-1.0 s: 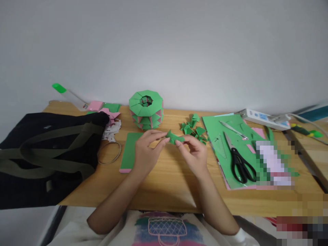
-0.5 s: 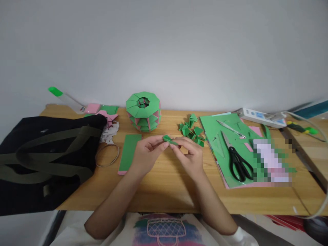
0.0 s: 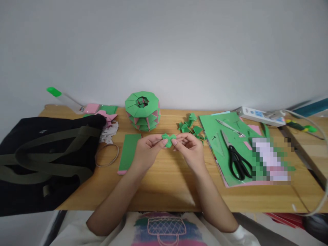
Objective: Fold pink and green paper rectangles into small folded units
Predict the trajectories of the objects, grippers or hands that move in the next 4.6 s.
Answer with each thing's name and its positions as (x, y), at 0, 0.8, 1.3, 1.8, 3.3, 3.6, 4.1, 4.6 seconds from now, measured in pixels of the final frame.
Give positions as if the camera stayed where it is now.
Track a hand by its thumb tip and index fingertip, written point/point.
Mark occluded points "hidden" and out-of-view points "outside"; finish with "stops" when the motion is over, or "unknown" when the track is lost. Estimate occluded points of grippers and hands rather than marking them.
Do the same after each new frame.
small green folded paper unit: (169, 140) (172, 137) (172, 139) (171, 140) (176, 148) (181, 155) (184, 163) (184, 165)
left hand: (170, 140)/(170, 139) (169, 139)/(169, 140) (171, 142)/(171, 146) (170, 143)/(167, 147) (170, 147)/(176, 141) (175, 155)/(181, 149) (177, 162)/(184, 158) (181, 165)/(186, 163)
right hand: (172, 141)/(175, 139) (174, 138)/(176, 139) (172, 140)/(174, 144) (171, 143)/(174, 147) (177, 149)/(183, 154) (182, 156)/(187, 161) (185, 165)/(189, 169) (185, 168)/(188, 173)

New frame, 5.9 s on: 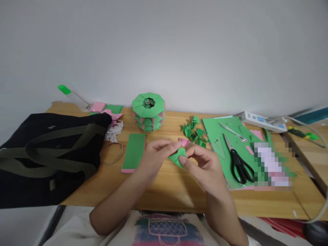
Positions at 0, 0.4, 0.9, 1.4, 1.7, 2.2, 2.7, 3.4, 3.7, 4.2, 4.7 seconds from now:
small green folded paper unit: (178, 156) (179, 160) (180, 162) (179, 160) (180, 158) (174, 158) (178, 164) (182, 169) (181, 169) (181, 168) (176, 157)
left hand: (182, 142)/(181, 150) (185, 149)/(182, 160) (184, 150)/(183, 160) (181, 150)/(181, 158) (180, 147)/(181, 158) (179, 159)/(177, 159) (177, 164)/(178, 168) (182, 169)/(184, 176) (182, 170)/(186, 176) (183, 168)/(184, 177) (177, 156)/(174, 166)
right hand: (179, 158)/(187, 165) (179, 160)/(188, 168) (180, 162)/(190, 169) (178, 159)/(185, 166) (181, 157)/(189, 165) (177, 162)/(180, 167) (180, 171)/(182, 163) (184, 173)/(183, 165) (183, 172)/(184, 168) (191, 165)/(183, 166) (181, 154)/(180, 158)

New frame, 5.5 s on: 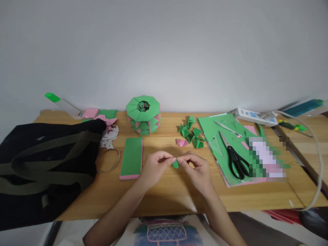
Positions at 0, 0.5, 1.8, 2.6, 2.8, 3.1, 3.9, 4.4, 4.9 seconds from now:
small green folded paper unit: (175, 163) (188, 155) (188, 148) stops
green paper rectangles: (132, 156) (132, 156) (132, 156) (127, 174) (127, 177) (129, 178) (132, 159) (122, 165) hidden
pink paper rectangle: hidden hidden hidden (134, 153) (134, 153) (134, 154) (157, 166) (133, 161) (129, 161)
left hand: (174, 159)/(175, 161) (157, 157)/(158, 160) (131, 150)/(135, 141) (117, 166)/(127, 164) (119, 168)/(128, 166) (123, 166)/(129, 165) (129, 146)/(132, 138) (122, 145)/(131, 140) (126, 159)/(128, 145)
right hand: (179, 159)/(178, 164) (190, 151)/(189, 152) (192, 151)/(190, 150) (137, 152)/(137, 142) (137, 151)/(137, 143) (136, 148)/(136, 150) (164, 145)/(162, 147) (142, 146)/(137, 141) (146, 148)/(142, 143)

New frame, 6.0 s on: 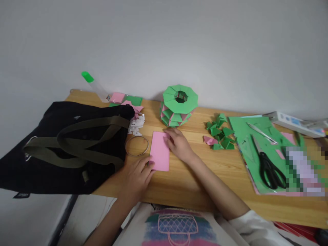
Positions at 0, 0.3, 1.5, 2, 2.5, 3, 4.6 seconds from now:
pink paper rectangle: (160, 151) (160, 151) (160, 152) (162, 151) (162, 152) (161, 153) (175, 173)
left hand: (153, 169)/(155, 166) (154, 170)/(155, 166) (153, 170)/(155, 166) (161, 153)/(160, 155) (160, 144)/(164, 132) (158, 144)/(164, 133) (163, 166)/(159, 151)
right hand: (166, 139)/(162, 132) (169, 138)/(164, 134) (167, 141)/(165, 143) (168, 137)/(167, 142) (168, 138)/(168, 143) (169, 138)/(167, 142) (182, 157)/(176, 154)

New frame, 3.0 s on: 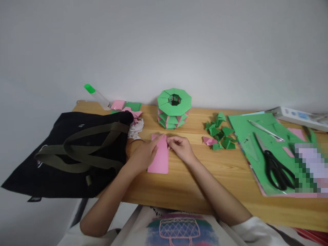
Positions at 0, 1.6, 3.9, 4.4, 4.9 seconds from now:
pink paper rectangle: (160, 155) (175, 175) (205, 168) (198, 166) (209, 188)
left hand: (157, 147)/(162, 135) (163, 169)/(158, 154) (212, 160)/(203, 157) (205, 141)/(202, 155) (210, 145)/(204, 157)
right hand: (166, 140)/(165, 144) (181, 159)/(175, 156) (208, 146)/(209, 129) (217, 147)/(210, 139) (219, 154)/(217, 134)

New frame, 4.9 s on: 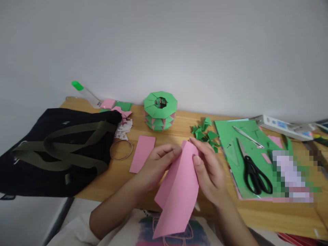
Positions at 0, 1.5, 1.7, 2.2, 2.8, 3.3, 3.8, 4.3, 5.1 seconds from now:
pink paper rectangle: (180, 190) (177, 166) (174, 168) (185, 168) (169, 164) (168, 167) (181, 173) (187, 180) (192, 184)
pink paper rectangle: (165, 191) (152, 152) (153, 144) (154, 156) (153, 151) (148, 154) stops
left hand: (183, 149)/(180, 160) (150, 146)/(152, 142) (170, 152)/(168, 161) (162, 143)/(164, 144) (144, 137)/(151, 131) (143, 139)/(147, 134) (180, 146)/(172, 157) (191, 156)/(187, 165) (199, 163)/(193, 169)
right hand: (193, 158)/(190, 139) (187, 151)/(185, 152) (183, 151)/(181, 154) (186, 155)/(185, 155) (171, 147)/(166, 144) (168, 149)/(165, 147) (184, 153)/(183, 156) (192, 166)/(192, 167) (192, 178)/(208, 157)

